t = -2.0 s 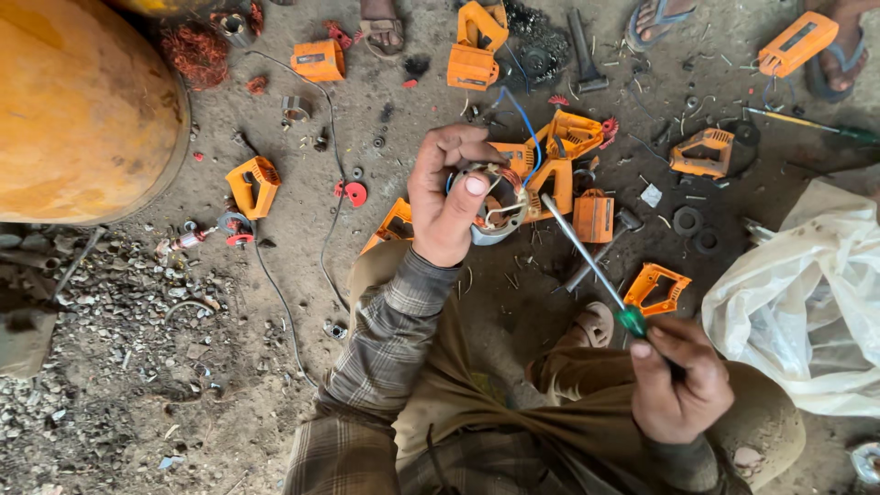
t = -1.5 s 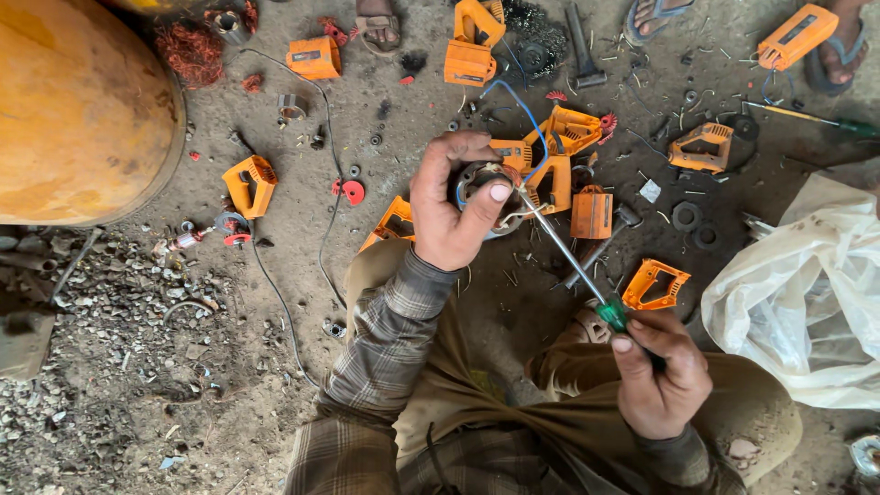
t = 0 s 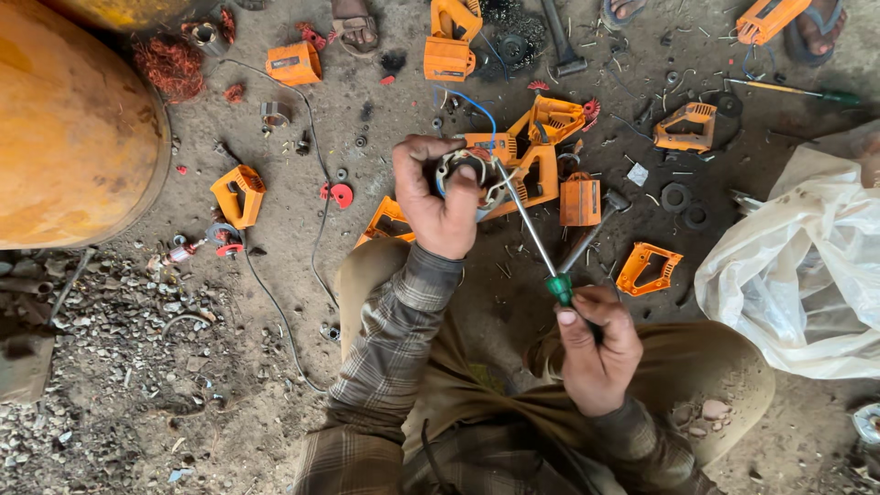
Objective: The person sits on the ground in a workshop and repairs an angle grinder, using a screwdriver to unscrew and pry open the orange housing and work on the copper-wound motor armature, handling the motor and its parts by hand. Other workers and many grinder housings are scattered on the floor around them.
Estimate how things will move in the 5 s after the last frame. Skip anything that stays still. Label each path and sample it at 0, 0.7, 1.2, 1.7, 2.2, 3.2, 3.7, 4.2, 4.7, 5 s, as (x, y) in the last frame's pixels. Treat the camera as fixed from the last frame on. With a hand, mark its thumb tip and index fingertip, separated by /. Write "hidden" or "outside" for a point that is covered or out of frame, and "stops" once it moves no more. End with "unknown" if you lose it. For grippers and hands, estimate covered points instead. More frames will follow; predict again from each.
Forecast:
green-handled screwdriver with steel shaft: (545, 258) (568, 264) (565, 269) (568, 274) (533, 276) (545, 277) (537, 274) (535, 269) (560, 272) (590, 233)
copper-wound steel motor stator: (470, 183) (472, 195) (475, 193) (477, 196) (470, 193) (474, 200) (470, 198) (468, 196) (481, 201) (505, 235)
left hand: (460, 170)/(444, 153) (449, 165)/(451, 141) (466, 169)/(458, 146) (486, 191)/(468, 160) (465, 175)/(452, 165) (482, 187)/(467, 170) (467, 181)/(453, 171) (468, 176)/(456, 168) (477, 184)/(460, 161) (487, 218)/(498, 191)
right hand: (564, 316)/(576, 311) (598, 319)/(611, 310) (589, 321)/(606, 316) (590, 325)/(607, 320) (535, 325)/(551, 321) (553, 329)/(569, 308) (540, 325)/(556, 305) (540, 321)/(556, 301) (568, 325)/(585, 309) (595, 309)/(608, 269)

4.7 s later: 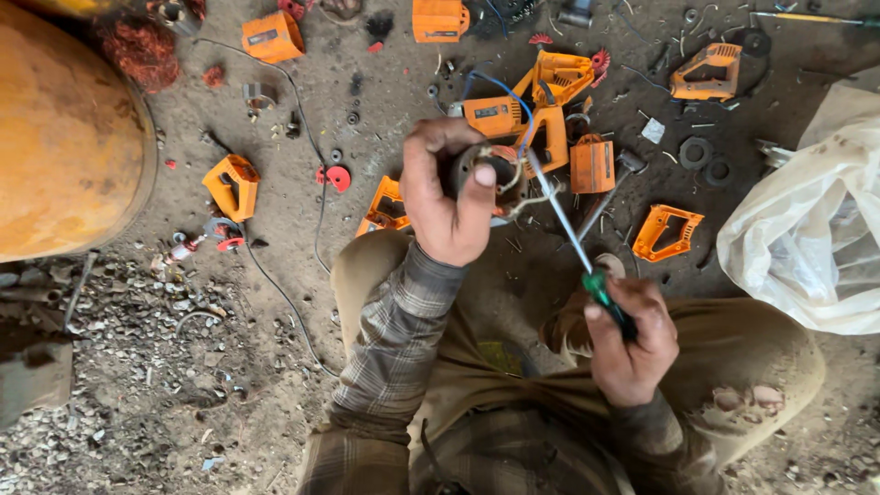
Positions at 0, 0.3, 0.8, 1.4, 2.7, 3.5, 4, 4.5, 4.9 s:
green-handled screwdriver with steel shaft: (579, 250) (612, 207) (646, 149) (712, 158) (591, 248) (578, 262) (585, 264) (575, 255) (546, 277)
copper-wound steel motor stator: (488, 183) (519, 222) (554, 224) (559, 206) (513, 158) (500, 178) (515, 179) (510, 185) (548, 226)
left hand: (482, 163)/(461, 138) (496, 205)/(507, 171) (516, 184)/(551, 160) (592, 251)/(541, 162) (476, 134)/(505, 116) (482, 150)/(497, 139) (498, 149)/(508, 147) (494, 156)/(509, 148) (529, 186)/(563, 178)
right hand: (590, 306)/(608, 289) (621, 291)/(634, 245) (579, 222)/(596, 210) (634, 238)/(648, 213) (611, 300)/(617, 263) (607, 312)/(618, 273) (608, 305)/(623, 269) (604, 301)/(610, 268) (588, 309)/(579, 278)

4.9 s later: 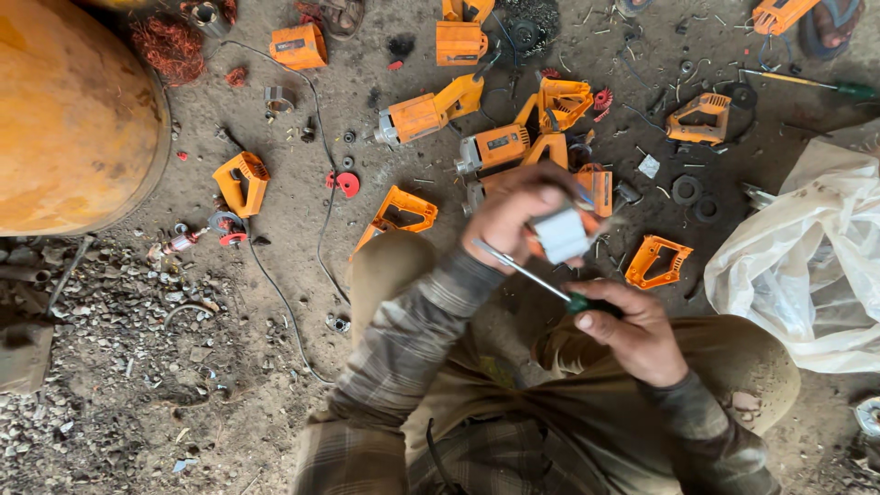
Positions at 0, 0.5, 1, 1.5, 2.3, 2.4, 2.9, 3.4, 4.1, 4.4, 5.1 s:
green-handled screwdriver with steel shaft: (550, 287) (590, 281) (568, 278) (613, 272) (605, 257) (595, 266) (584, 261) (576, 274) (545, 271) (595, 242) (602, 213)
copper-wound steel motor stator: (561, 232) (535, 189) (548, 210) (535, 169) (513, 167) (511, 164) (506, 163) (504, 176) (538, 214) (507, 158) (533, 163)
left hand: (547, 193)/(577, 189) (517, 162)/(535, 152) (557, 195)/(546, 176) (511, 154)/(525, 132) (542, 178)/(505, 158) (543, 180)/(503, 160) (537, 179)/(487, 179) (534, 191)/(488, 197) (571, 231)/(552, 221) (502, 170)/(471, 174) (485, 145)/(519, 134)
right hand: (589, 320)/(582, 290) (621, 330)/(625, 296) (602, 325)/(613, 293) (631, 327)/(640, 298) (618, 310)/(629, 280) (609, 314)/(618, 284) (605, 318)/(603, 288) (606, 323)/(583, 303) (566, 296)/(549, 289) (604, 291)/(599, 268) (587, 267)/(613, 238)

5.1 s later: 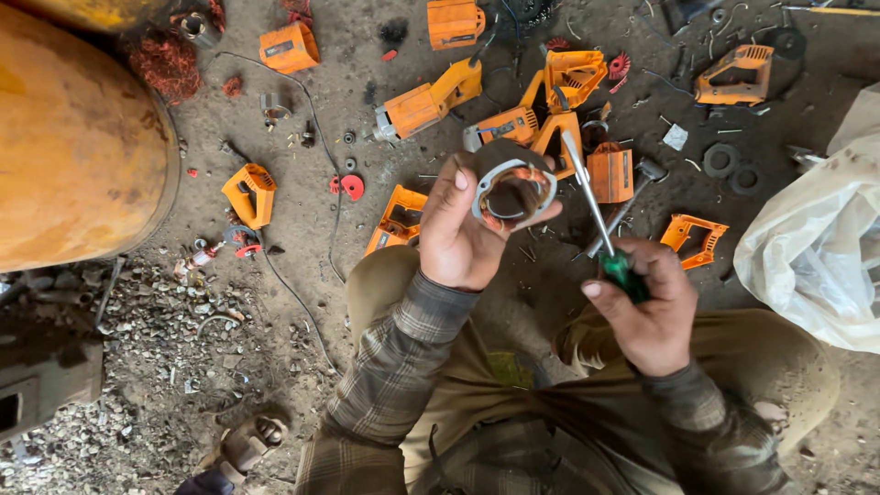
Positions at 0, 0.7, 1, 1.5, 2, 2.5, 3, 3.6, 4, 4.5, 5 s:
green-handled screwdriver with steel shaft: (601, 224) (623, 188) (709, 170) (692, 230) (655, 233) (670, 247) (667, 241) (642, 242) (643, 218) (629, 218) (628, 287)
copper-wound steel motor stator: (513, 187) (576, 238) (622, 219) (591, 267) (590, 271) (588, 283) (582, 278) (584, 268) (602, 267) (585, 278) (542, 215)
left hand: (458, 174)/(496, 155) (537, 203)/(576, 202) (581, 240)/(555, 169) (594, 308)/(610, 222) (592, 306)/(607, 220) (584, 319)/(619, 255) (588, 315)/(612, 233) (598, 311)/(602, 218) (611, 330)/(607, 209) (593, 318)/(608, 217) (552, 239)/(539, 160)
right hand: (587, 283)/(614, 251) (582, 262)/(612, 210) (643, 239)/(658, 226) (635, 304)/(639, 265) (615, 305)/(617, 266) (608, 312)/(631, 274) (607, 309)/(628, 270) (602, 304)/(618, 270) (637, 289)/(619, 251) (622, 277)/(611, 246) (637, 344)/(642, 301)

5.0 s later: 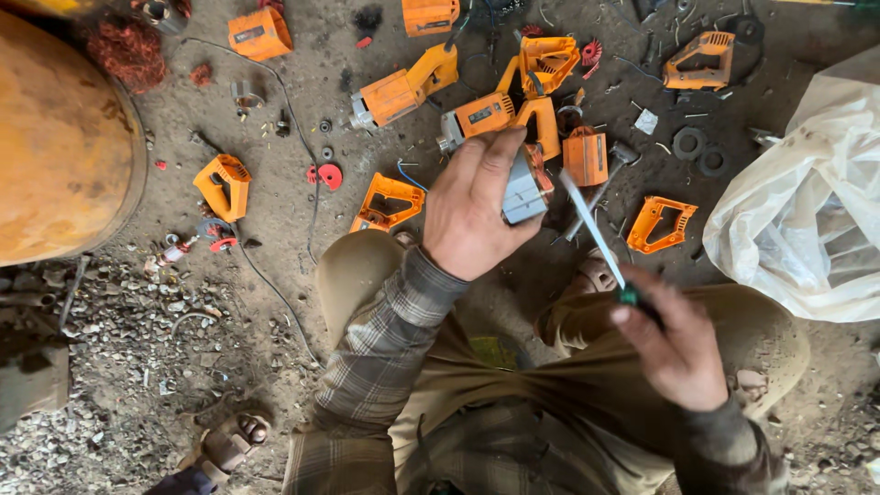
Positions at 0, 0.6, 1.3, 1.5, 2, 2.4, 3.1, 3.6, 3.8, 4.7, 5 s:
green-handled screwdriver with steel shaft: (608, 257) (606, 294) (558, 170) (579, 136) (544, 141) (564, 145) (537, 164) (531, 164) (528, 168) (529, 176) (528, 175)
copper-wound steel motor stator: (524, 184) (522, 182) (435, 127) (437, 129) (457, 137) (447, 144) (450, 160) (454, 166) (455, 172) (441, 171) (448, 171)
left hand: (534, 211)/(519, 126) (541, 212)/(511, 127) (368, 139)/(479, 100) (369, 144)/(481, 108) (382, 148)/(499, 115) (371, 156)/(491, 126) (370, 173)/(495, 135) (376, 180)/(508, 143) (377, 185)/(511, 142) (351, 168)/(498, 161) (359, 168)/(507, 158)
right hand: (618, 311)/(622, 270) (623, 344)/(608, 304) (511, 224)/(543, 196) (516, 214)/(554, 182) (489, 232)/(529, 184) (510, 230)/(547, 186) (493, 268)/(528, 199) (496, 267)/(523, 203) (491, 270)/(516, 204) (502, 275)/(521, 215) (496, 280)/(519, 218)

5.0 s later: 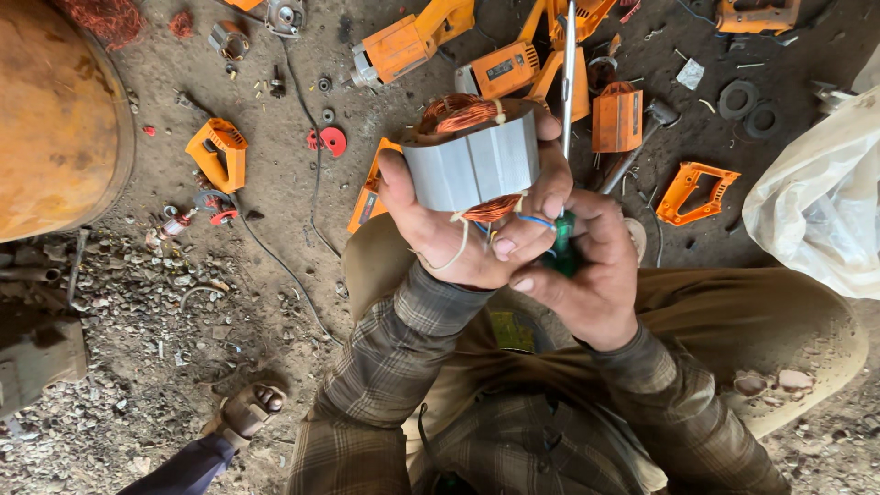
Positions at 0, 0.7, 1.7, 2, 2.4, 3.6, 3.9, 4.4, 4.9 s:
green-handled screwdriver with steel shaft: (565, 158) (568, 144) (733, 174) (779, 177) (778, 139) (648, 197) (651, 193) (669, 210) (639, 219)
copper-wound steel motor stator: (470, 159) (475, 142) (644, 228) (689, 231) (663, 242) (540, 94) (535, 88) (547, 102) (565, 146)
left hand: (361, 157)/(544, 142) (372, 145)/(546, 126) (617, 275)/(626, 148) (412, 272)/(412, 204) (416, 196)/(406, 132) (584, 141)/(522, 44) (583, 132)/(524, 37) (571, 148)/(527, 42) (593, 216)/(590, 115)
right hand: (523, 282)/(551, 210) (532, 256)/(549, 194) (705, 248)/(682, 168) (765, 252)/(722, 180) (731, 266)/(705, 160) (670, 256)/(678, 211) (672, 255)/(685, 208) (698, 268)/(698, 221) (676, 278)/(669, 234)

